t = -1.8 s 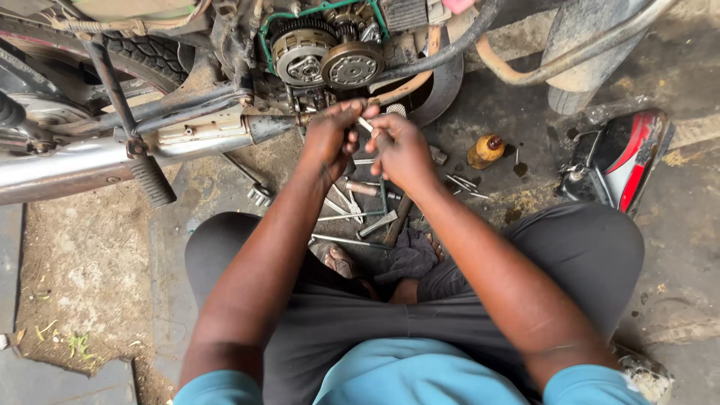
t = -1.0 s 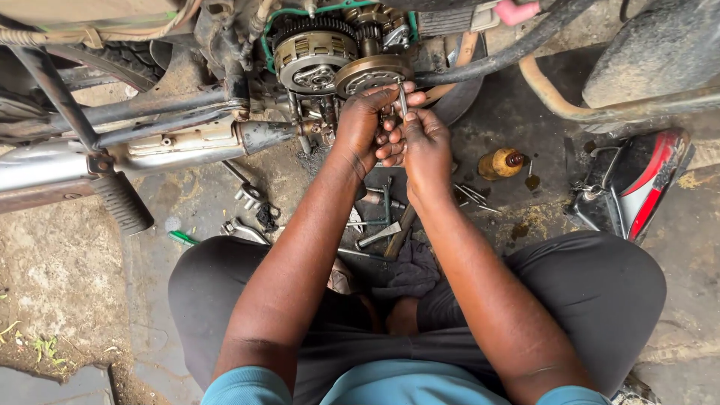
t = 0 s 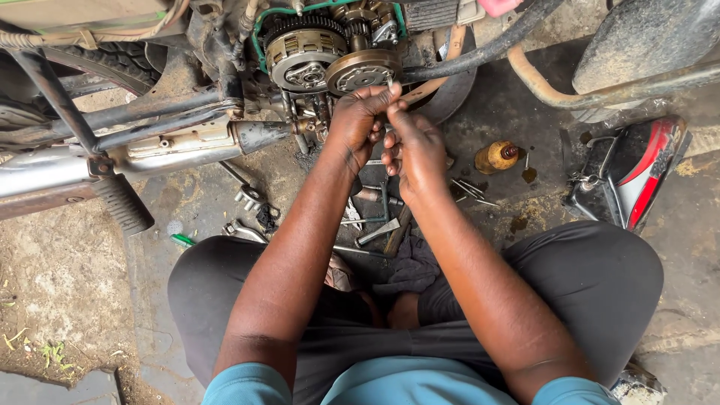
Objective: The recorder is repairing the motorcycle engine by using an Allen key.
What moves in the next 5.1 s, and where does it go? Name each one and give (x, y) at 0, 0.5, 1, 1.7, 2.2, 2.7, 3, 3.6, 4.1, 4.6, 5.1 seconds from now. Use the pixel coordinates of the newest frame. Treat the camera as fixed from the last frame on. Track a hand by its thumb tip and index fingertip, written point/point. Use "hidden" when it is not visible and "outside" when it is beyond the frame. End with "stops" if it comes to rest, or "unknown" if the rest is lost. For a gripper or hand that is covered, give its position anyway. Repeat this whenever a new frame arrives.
short steel screwdriver bit: (393, 90) (396, 101) (396, 102) (397, 102) (395, 91) (382, 94) (357, 117) (339, 144) (343, 139) (352, 126) (358, 116)
left hand: (393, 85)/(394, 98) (395, 83)/(401, 100) (394, 82)/(400, 102) (397, 81)/(400, 98) (384, 83)/(395, 91) (304, 129)/(312, 110) (315, 121)/(323, 110) (316, 115)/(326, 105) (322, 111)/(331, 102) (330, 102)/(351, 102) (339, 97)/(359, 96)
right hand: (397, 108)/(393, 123) (395, 110)/(391, 123) (398, 108)/(389, 119) (396, 108)/(393, 118) (398, 105)/(386, 115) (388, 111)/(375, 123) (370, 142)/(363, 151) (349, 161)/(351, 176) (349, 156)/(359, 162) (355, 143)/(353, 153) (358, 135)/(355, 147)

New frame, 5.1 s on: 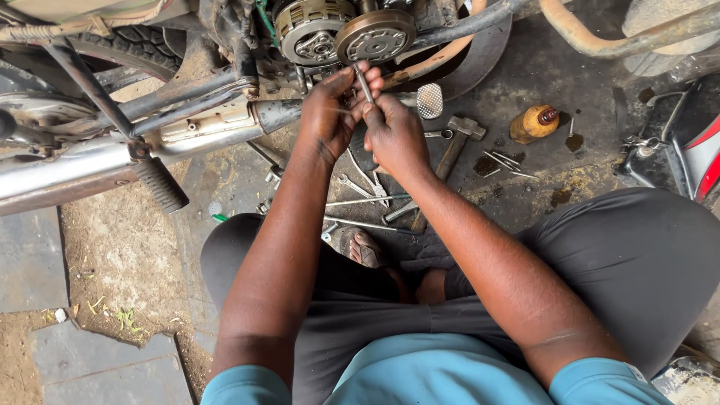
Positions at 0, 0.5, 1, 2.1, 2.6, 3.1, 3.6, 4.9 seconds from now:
short steel screwdriver bit: (364, 87) (365, 79) (365, 85) (366, 88) (367, 87) (368, 96) (368, 95) (360, 71)
left hand: (345, 69)/(366, 66) (349, 62)/(364, 63) (357, 65)/(370, 76) (360, 67)/(366, 83) (360, 65)/(361, 86) (361, 70)/(368, 86) (362, 70)/(373, 84) (359, 66)/(361, 89)
right hand: (366, 106)/(364, 119) (366, 98)/(360, 113) (371, 91)/(356, 106) (374, 95)/(363, 106) (374, 90)/(364, 105) (376, 89)/(361, 105) (375, 89)/(358, 108) (363, 88)/(363, 107)

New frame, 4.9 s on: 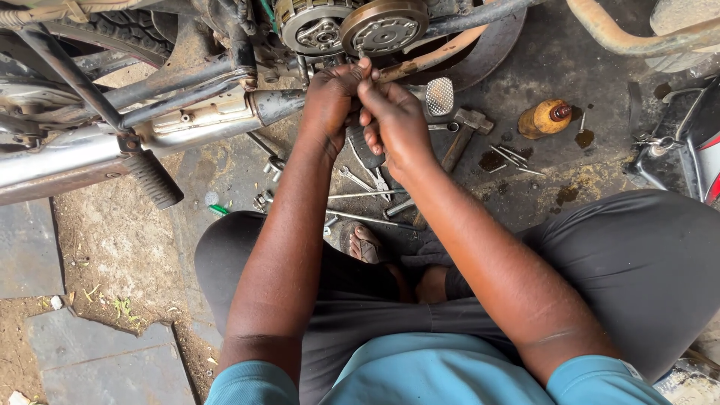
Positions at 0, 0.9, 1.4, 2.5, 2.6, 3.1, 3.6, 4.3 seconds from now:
short steel screwdriver bit: (364, 63) (369, 74) (365, 59) (346, 79) (346, 79) (355, 80) (381, 58) (363, 71)
left hand: (363, 58)/(365, 83) (361, 57)/(371, 72) (326, 70)/(335, 62) (314, 53)/(337, 51) (314, 55)/(339, 51) (327, 53)/(354, 52) (362, 42)/(391, 42) (360, 32)/(374, 57)
right hand: (366, 83)/(366, 102) (369, 84)/(360, 103) (378, 68)/(358, 86) (353, 96)/(358, 118) (352, 96)/(357, 116) (357, 100)/(372, 103) (380, 78)/(377, 100) (375, 81)/(377, 94)

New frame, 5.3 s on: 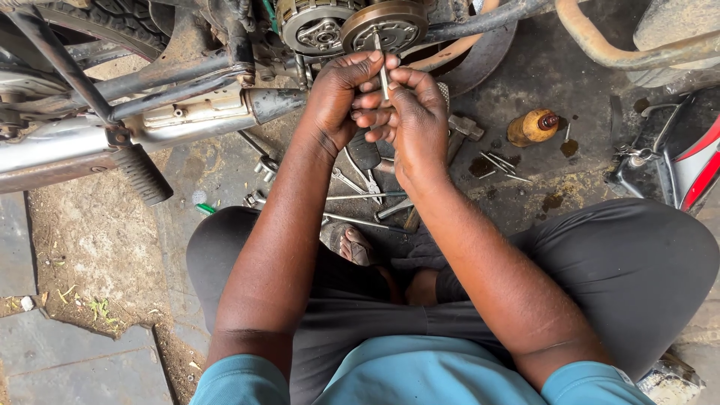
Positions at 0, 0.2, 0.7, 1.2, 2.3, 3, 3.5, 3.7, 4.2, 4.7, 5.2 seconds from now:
short steel screwdriver bit: (382, 74) (380, 69) (378, 70) (379, 71) (378, 70) (380, 64) (380, 53) (367, 62) (366, 88) (377, 93) (394, 87)
left hand: (377, 51)/(395, 63) (379, 50)/(381, 70) (372, 47)/(376, 69) (378, 47)/(381, 73) (369, 43)/(386, 67) (374, 44)/(381, 70) (358, 52)/(384, 60) (349, 78)/(360, 51) (340, 55)/(349, 41) (357, 62)/(360, 47) (387, 58)/(397, 63)
right hand: (396, 82)/(389, 77) (380, 87)/(379, 88) (372, 86)/(370, 99) (373, 85)/(368, 107) (390, 78)/(367, 97) (384, 77)/(368, 96) (395, 67)/(383, 95) (384, 73)/(382, 106) (380, 100)/(390, 132) (383, 109)/(403, 124) (392, 109)/(389, 132)

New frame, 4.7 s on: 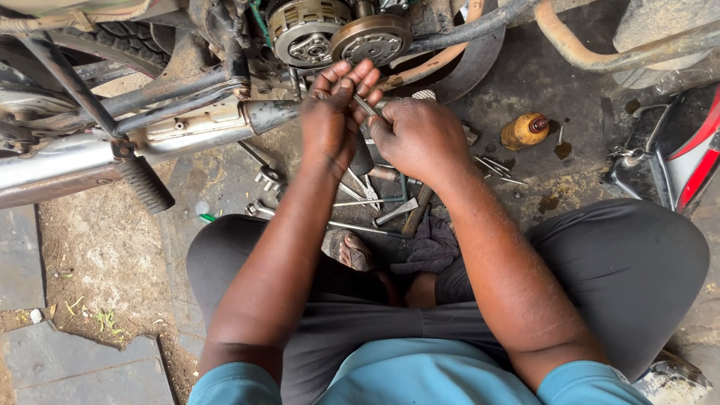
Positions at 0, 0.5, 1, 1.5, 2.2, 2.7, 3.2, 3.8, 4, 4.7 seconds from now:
short steel screwdriver bit: (366, 107) (383, 102) (383, 94) (387, 91) (385, 96) (385, 96) (383, 91) (386, 100) (383, 90) (390, 106)
left hand: (346, 80)/(349, 66) (375, 75)/(385, 79) (369, 76)/(380, 76) (380, 87)/(392, 86) (386, 84)/(394, 93) (387, 86)/(392, 93) (390, 87)/(389, 97) (387, 85)/(387, 94) (386, 89)/(389, 98) (386, 89)/(395, 97)
right hand: (371, 121)/(391, 135) (382, 122)/(380, 143) (384, 111)/(384, 136) (394, 100)/(382, 123) (395, 108)/(373, 127) (395, 105)/(379, 124) (388, 109)/(380, 125) (396, 111)/(381, 127) (389, 107)/(379, 124) (401, 111)/(385, 128)

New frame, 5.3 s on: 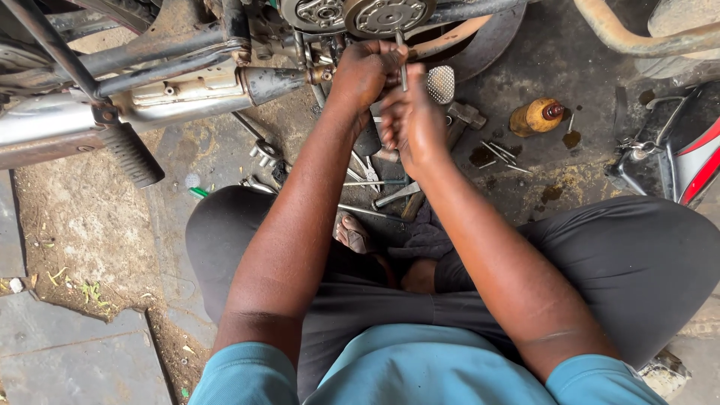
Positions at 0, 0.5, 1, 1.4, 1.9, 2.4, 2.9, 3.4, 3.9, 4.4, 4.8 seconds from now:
short steel screwdriver bit: (403, 64) (398, 81) (387, 75) (290, 79) (231, 101) (213, 81) (295, 62) (342, 32) (348, 30) (347, 30) (352, 26)
T-handle socket wrench with teal grip: (358, 183) (355, 187) (367, 152) (398, 239) (362, 232) (338, 205) (369, 197) (392, 184) (394, 185) (386, 191) (389, 188)
left hand: (401, 50)/(403, 57) (404, 64)/(401, 71) (392, 59)/(391, 65) (277, 50)/(286, 47) (194, 91)/(207, 78) (217, 83)/(231, 75) (297, 69)/(313, 63) (352, 36)/(372, 17) (356, 33)/(377, 12) (350, 35)/(385, 28) (357, 43)/(392, 43)
right hand: (419, 72)/(390, 106) (390, 192)/(383, 177) (408, 149)/(412, 151) (459, 240)/(456, 240) (421, 334)/(418, 245) (415, 279)/(408, 239) (414, 278)/(424, 237) (395, 281)/(421, 225) (395, 283)/(424, 230) (372, 299)/(406, 227) (382, 288)/(411, 222)

